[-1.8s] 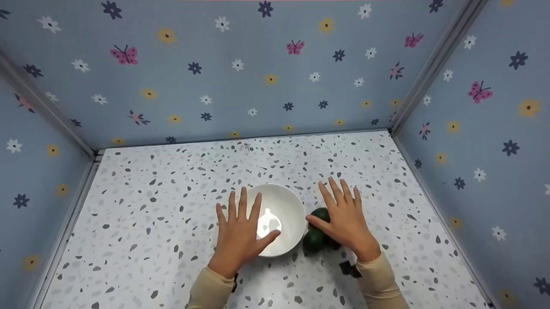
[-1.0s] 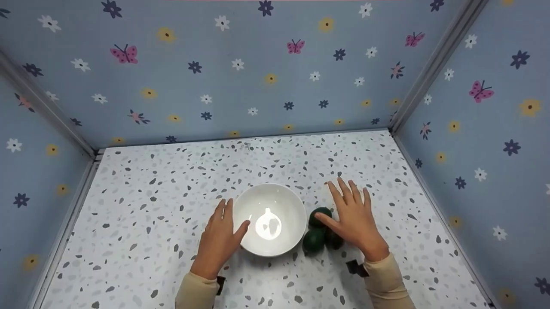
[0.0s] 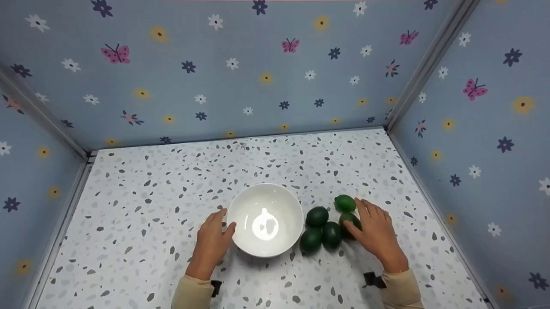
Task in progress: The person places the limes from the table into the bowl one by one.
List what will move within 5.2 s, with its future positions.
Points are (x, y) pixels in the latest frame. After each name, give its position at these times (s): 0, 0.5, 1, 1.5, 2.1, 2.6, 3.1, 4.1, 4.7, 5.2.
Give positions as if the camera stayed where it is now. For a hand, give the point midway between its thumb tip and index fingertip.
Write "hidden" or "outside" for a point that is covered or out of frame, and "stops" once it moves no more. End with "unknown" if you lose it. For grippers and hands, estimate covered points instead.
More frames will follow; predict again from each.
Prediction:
large olive-green lime: (349, 225) (349, 225) (351, 225) (353, 218) (318, 199) (284, 203) (265, 217) (265, 224) stops
right hand: (344, 206) (349, 220) (347, 224) (349, 215) (316, 197) (282, 201) (263, 214) (263, 218) (286, 205) (316, 198)

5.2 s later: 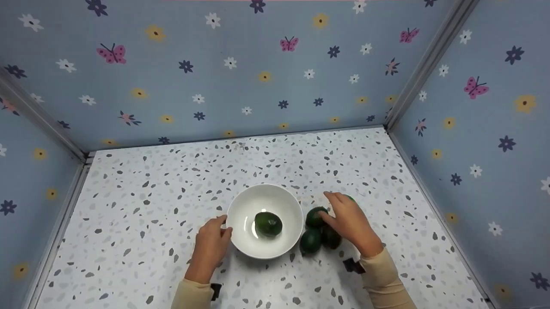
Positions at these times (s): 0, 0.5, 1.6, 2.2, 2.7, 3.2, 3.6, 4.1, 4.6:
small bright green lime: (346, 203) (346, 203) (344, 203) (344, 201) (337, 195) (313, 196) (290, 205) (278, 212) (275, 216)
right hand: (315, 198) (342, 198) (342, 201) (341, 201) (336, 195) (313, 194) (291, 201) (278, 208) (276, 212)

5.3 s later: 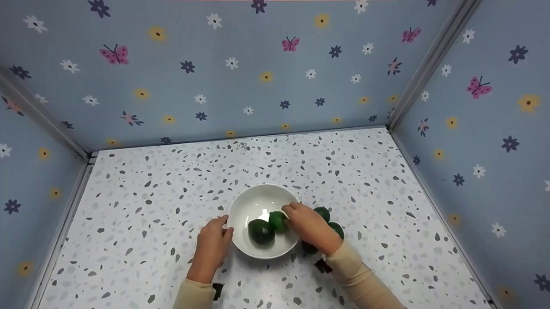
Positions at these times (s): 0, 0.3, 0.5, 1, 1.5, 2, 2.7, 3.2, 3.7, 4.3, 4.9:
dark green lime: (321, 215) (321, 215) (321, 215) (321, 215) (321, 215) (318, 218) (319, 217) (320, 214) (320, 206) (307, 198) (289, 203)
right hand: (278, 212) (286, 205) (293, 202) (312, 201) (318, 207) (315, 210) (314, 212) (315, 209) (316, 202) (305, 195) (286, 200)

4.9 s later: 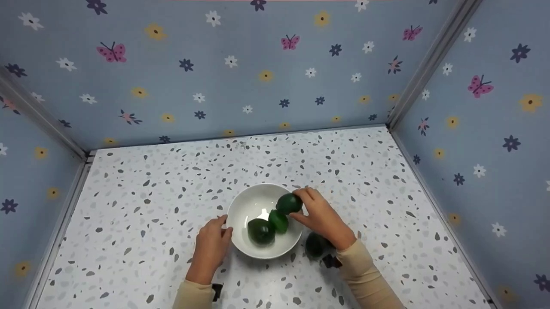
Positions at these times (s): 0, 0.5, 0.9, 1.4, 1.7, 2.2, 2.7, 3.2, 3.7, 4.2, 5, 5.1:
dark green lime: (289, 203) (262, 210) stops
dark green lime: (334, 238) (334, 238) (334, 238) (334, 238) (334, 238) (334, 238) (334, 238) (335, 235) (335, 235) (336, 227) (312, 211) (308, 211)
right hand: (285, 200) (284, 200) (288, 199) (304, 200) (315, 206) (326, 216) (331, 228) (329, 230) (330, 230) (329, 223) (306, 208) (301, 208)

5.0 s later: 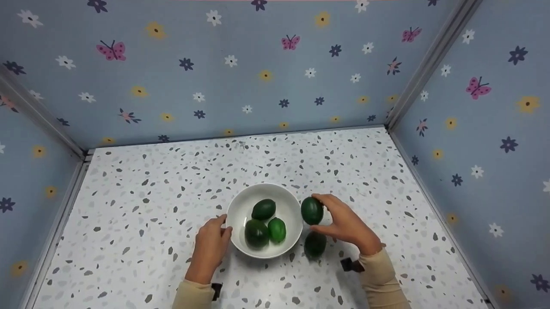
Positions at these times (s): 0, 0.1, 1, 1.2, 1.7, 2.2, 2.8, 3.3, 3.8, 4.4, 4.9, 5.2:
dark green lime: (312, 210) (307, 210) (284, 209) (283, 211) (278, 222) stops
dark green lime: (315, 243) (315, 243) (315, 243) (315, 243) (315, 243) (315, 243) (315, 243) (315, 243) (315, 242) (315, 243) (318, 239) (322, 227)
right hand: (305, 207) (300, 207) (278, 206) (277, 207) (279, 205) (290, 208) (307, 220) (311, 233) (310, 237) (309, 237) (312, 233) (315, 223)

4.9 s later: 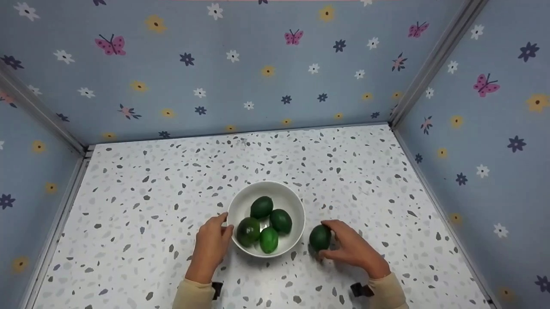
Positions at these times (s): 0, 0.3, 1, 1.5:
dark green lime: (320, 238) (324, 226) (305, 220) (292, 228)
right hand: (314, 232) (317, 221) (299, 216) (286, 224)

